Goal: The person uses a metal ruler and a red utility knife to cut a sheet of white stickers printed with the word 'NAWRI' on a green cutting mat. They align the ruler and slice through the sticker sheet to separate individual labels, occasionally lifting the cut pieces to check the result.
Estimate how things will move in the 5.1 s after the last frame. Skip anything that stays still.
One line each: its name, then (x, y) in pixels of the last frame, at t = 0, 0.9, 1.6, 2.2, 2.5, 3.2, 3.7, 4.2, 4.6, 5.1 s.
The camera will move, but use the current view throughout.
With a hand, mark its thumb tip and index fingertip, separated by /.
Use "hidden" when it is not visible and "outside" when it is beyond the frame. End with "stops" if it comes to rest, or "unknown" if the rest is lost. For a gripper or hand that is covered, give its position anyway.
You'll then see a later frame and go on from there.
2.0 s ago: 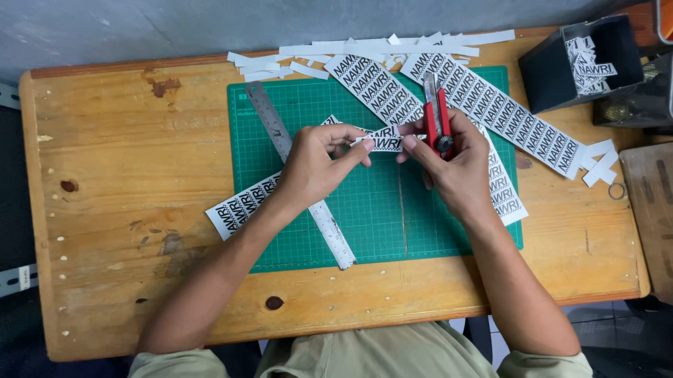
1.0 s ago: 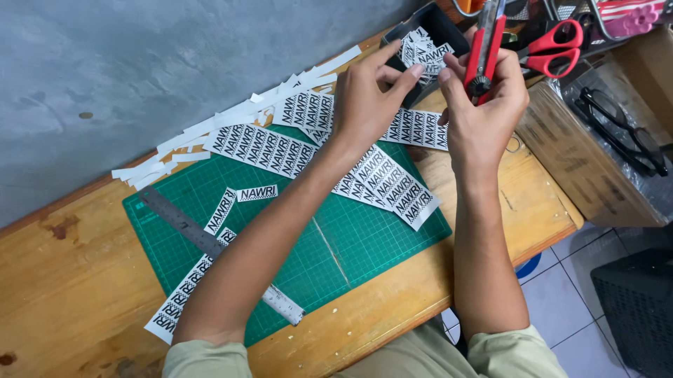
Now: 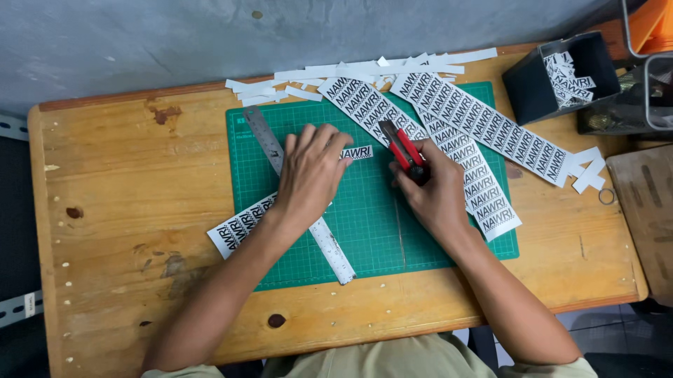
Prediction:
red utility knife: (405, 151) (392, 152) (445, 127) (442, 137) (443, 137) (442, 146) (455, 136) (481, 127) (668, 94) (606, 96)
white NAWRI label: (354, 153) (356, 162) (370, 168) (374, 174) (374, 175) (375, 182) (388, 163) (412, 148) (570, 96) (571, 84)
left hand: (346, 161)/(349, 145) (347, 169)/(355, 164) (369, 167)/(368, 165) (377, 173)/(374, 172) (377, 172)/(374, 173) (377, 181)/(377, 178) (386, 174)/(385, 140) (414, 159)/(412, 133) (577, 93)/(583, 84) (457, 116)/(480, 102)
right hand: (394, 168)/(402, 155) (376, 172)/(388, 159) (407, 153)/(429, 147) (403, 168)/(427, 158) (406, 169)/(428, 158) (408, 163)/(428, 159) (412, 164)/(438, 156) (441, 148)/(468, 142) (609, 98)/(639, 103) (552, 103)/(576, 107)

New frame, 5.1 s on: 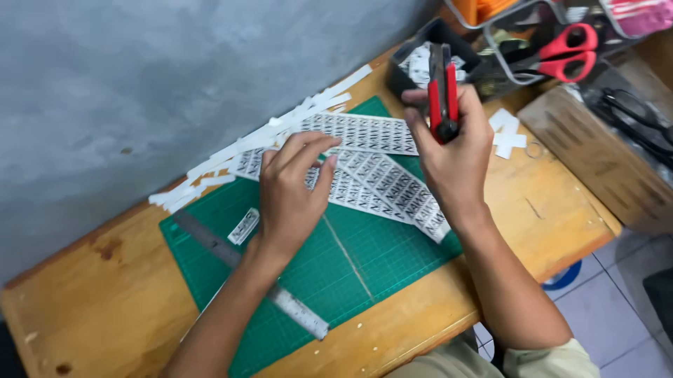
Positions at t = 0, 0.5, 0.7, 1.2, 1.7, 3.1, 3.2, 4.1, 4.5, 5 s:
red utility knife: (443, 92) (325, 198) (328, 198) (320, 207) (319, 210) (308, 221) (312, 218) (334, 184) stops
white NAWRI label: (424, 83) (429, 67) stops
double NAWRI label piece: (244, 226) (244, 226) (244, 226) (245, 228) (248, 231) (245, 238) (264, 248) (290, 236) stops
left hand: (331, 160)/(340, 142) (251, 235)/(241, 228) (252, 232)/(239, 215) (257, 234)/(255, 227) (259, 234)/(254, 220) (250, 242)/(256, 230) (268, 247)/(270, 228) (274, 251)/(276, 247) (266, 251)/(272, 256) (265, 250)/(273, 256)
right hand: (406, 114)/(422, 113) (310, 211)/(324, 210) (312, 211)/(325, 210) (310, 220)/(319, 218) (311, 222)/(319, 220) (293, 243)/(308, 234) (291, 245)/(310, 233) (310, 217)/(332, 204) stops

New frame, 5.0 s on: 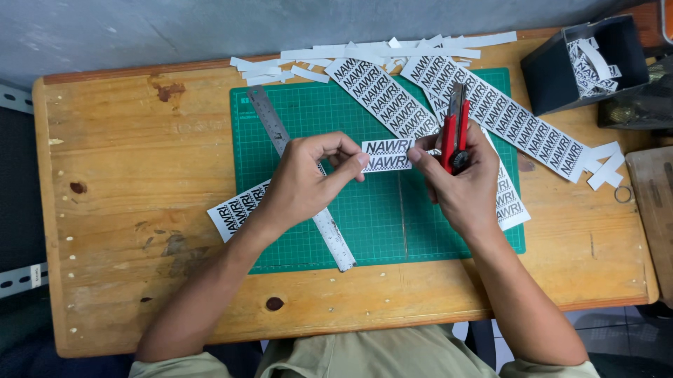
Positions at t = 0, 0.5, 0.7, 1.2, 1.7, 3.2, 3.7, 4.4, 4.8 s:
red utility knife: (456, 128) (460, 125) (461, 123) (499, 124) (633, 107) (390, 158) (387, 167) (393, 174) (395, 175)
metal ruler: (301, 178) (301, 178) (301, 178) (301, 178) (301, 178) (305, 175) (323, 163) stops
short NAWRI sticker strip: (264, 200) (264, 200) (264, 200) (264, 200) (264, 200) (277, 196) (292, 188) stops
double NAWRI label piece: (387, 155) (386, 156) (388, 156) (408, 154) (478, 129) (594, 64) stops
left hand: (363, 158)/(367, 168) (361, 158)/(365, 164) (363, 158)/(365, 164) (392, 160)/(387, 169) (462, 126)/(458, 135) (303, 190)/(297, 146) (331, 189)/(317, 136) (347, 195)/(321, 139) (350, 196)/(320, 139)
right hand: (412, 149)/(442, 147) (413, 150)/(444, 145) (415, 151)/(444, 144) (442, 144)/(478, 142) (574, 109)/(601, 125) (377, 172)/(391, 171) (367, 180)/(382, 182) (371, 183)/(389, 188) (373, 183)/(390, 187)

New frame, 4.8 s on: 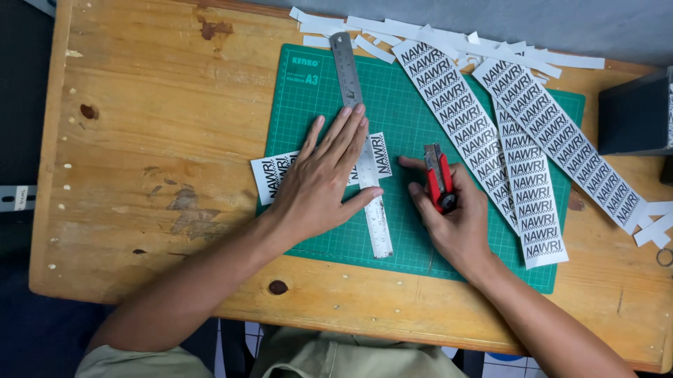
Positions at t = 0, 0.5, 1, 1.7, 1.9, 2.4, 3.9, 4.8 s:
red utility knife: (440, 180) (439, 180) (439, 180) (438, 180) (437, 180) (438, 181) (383, 161) (387, 203)
left hand: (383, 191)/(368, 121) (386, 192)/(368, 123) (387, 194)/(367, 124) (386, 195)/(368, 124) (385, 194)/(368, 125) (388, 196)/(367, 134) (372, 206)/(361, 153) (367, 204)/(359, 152)
right hand: (412, 183)/(431, 192) (413, 183)/(432, 191) (410, 183)/(431, 190) (411, 184)/(432, 192) (411, 184)/(434, 192) (412, 184)/(432, 193) (387, 185)/(383, 134) (403, 231)/(387, 176)

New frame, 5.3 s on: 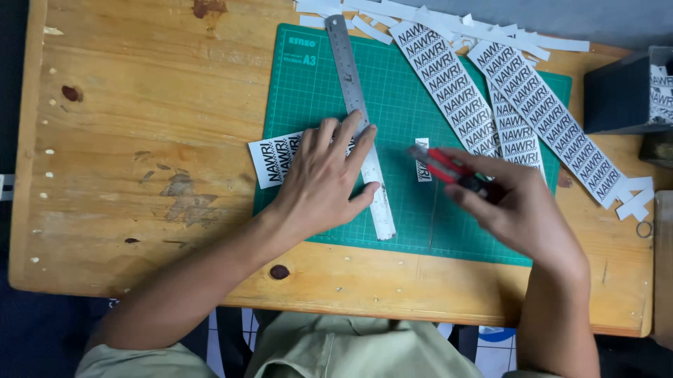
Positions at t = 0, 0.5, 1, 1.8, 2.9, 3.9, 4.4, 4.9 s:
red utility knife: (454, 173) (465, 177) (514, 156) outside (438, 158) stops
metal ruler: (360, 127) (360, 127) (360, 127) (360, 127) (360, 139) (354, 147) stops
white NAWRI label: (423, 160) (418, 159) (469, 119) outside hidden hidden hidden hidden
left hand: (380, 183)/(372, 128) (398, 204)/(416, 162) (420, 169)/(471, 125) (604, 121)/outside (378, 180)/(368, 112) (374, 197)/(359, 126) (378, 197)/(357, 131) (378, 196)/(356, 135)
right hand: (451, 189)/(439, 153) (461, 191)/(444, 158) (499, 170)/(502, 131) (666, 162)/outside (432, 174)/(443, 133) stops

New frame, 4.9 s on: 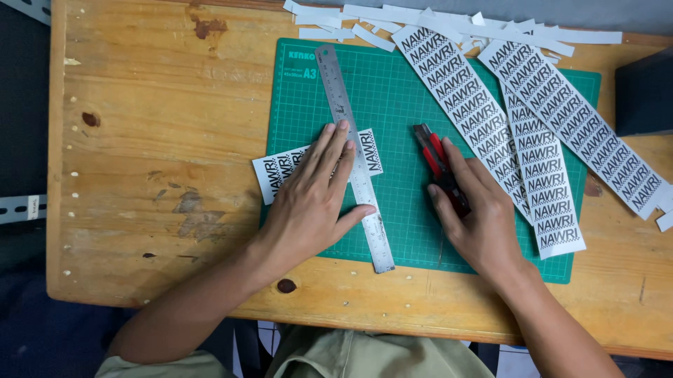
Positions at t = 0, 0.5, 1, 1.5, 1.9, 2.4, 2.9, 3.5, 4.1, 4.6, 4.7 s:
red utility knife: (441, 169) (442, 170) (408, 195) (396, 201) (402, 201) (388, 165) (378, 158) (372, 165) (391, 209) (440, 183) (433, 185)
white NAWRI label: hidden hidden hidden hidden hidden hidden hidden (350, 166) (350, 166) (393, 166) (403, 163)
left hand: (377, 208)/(352, 147) (380, 207)/(351, 148) (379, 208)/(351, 148) (378, 207)/(351, 149) (378, 208)/(352, 148) (377, 210)/(350, 149) (375, 211)/(348, 150) (373, 210)/(349, 153) (377, 207)/(350, 153) (385, 214)/(391, 157) (386, 214)/(394, 157)
right hand: (434, 187)/(447, 144) (436, 185)/(453, 138) (407, 212)/(406, 176) (411, 220)/(391, 184) (406, 218)/(399, 180) (391, 189)/(392, 139) (384, 187)/(381, 138) (386, 203)/(376, 146) (407, 242)/(393, 188) (442, 201)/(437, 158) (434, 203)/(424, 159)

